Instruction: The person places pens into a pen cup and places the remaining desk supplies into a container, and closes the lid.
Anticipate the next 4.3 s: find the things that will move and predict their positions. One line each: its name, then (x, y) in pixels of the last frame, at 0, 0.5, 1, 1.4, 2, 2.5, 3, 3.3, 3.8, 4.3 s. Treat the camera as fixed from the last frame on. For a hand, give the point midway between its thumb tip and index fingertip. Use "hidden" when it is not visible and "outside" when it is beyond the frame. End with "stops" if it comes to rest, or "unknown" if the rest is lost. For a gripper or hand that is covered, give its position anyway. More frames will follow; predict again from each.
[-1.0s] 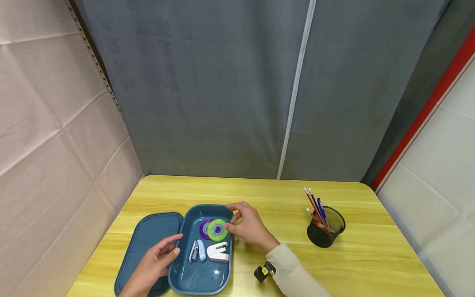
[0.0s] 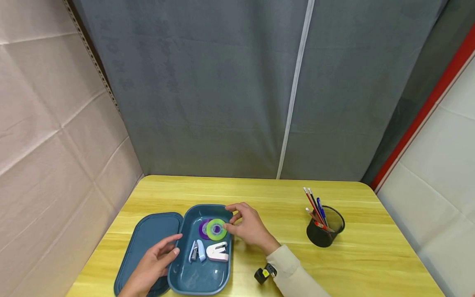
left hand: (179, 243) (173, 242) (152, 240) (137, 241) (130, 244) (125, 249) (122, 254) (122, 253) (125, 250) (126, 247)
right hand: (224, 220) (225, 222) (228, 229) (229, 232) (226, 235) stops

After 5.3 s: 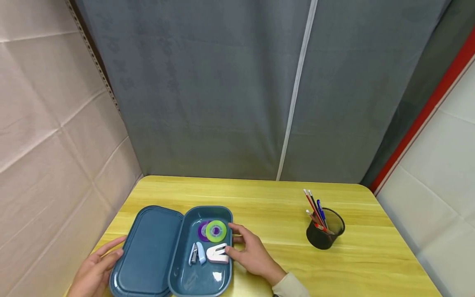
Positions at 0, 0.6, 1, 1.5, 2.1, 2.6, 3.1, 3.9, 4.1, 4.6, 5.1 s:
blue container lid: (147, 252) (150, 249) (149, 247) (153, 244) (162, 243) (174, 243) (184, 244) (191, 245) stops
left hand: (120, 245) (127, 238) (127, 235) (136, 228) (153, 225) (173, 227) (191, 231) (203, 234) (203, 234) (183, 228) (175, 236)
right hand: (225, 237) (226, 237) (226, 236) (231, 227) (217, 224) (200, 228) (198, 228) (199, 231) (201, 231) (211, 229) (216, 229)

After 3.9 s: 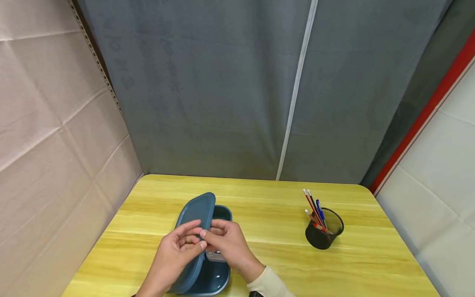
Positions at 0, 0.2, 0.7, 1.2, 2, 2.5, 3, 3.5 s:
blue container lid: (190, 243) (190, 244) (191, 243) (192, 245) (199, 246) stops
left hand: (202, 232) (202, 233) (183, 227) (174, 235) (179, 236) (180, 236) stops
right hand: (199, 229) (201, 230) (210, 228) (215, 228) (227, 232) (229, 234) stops

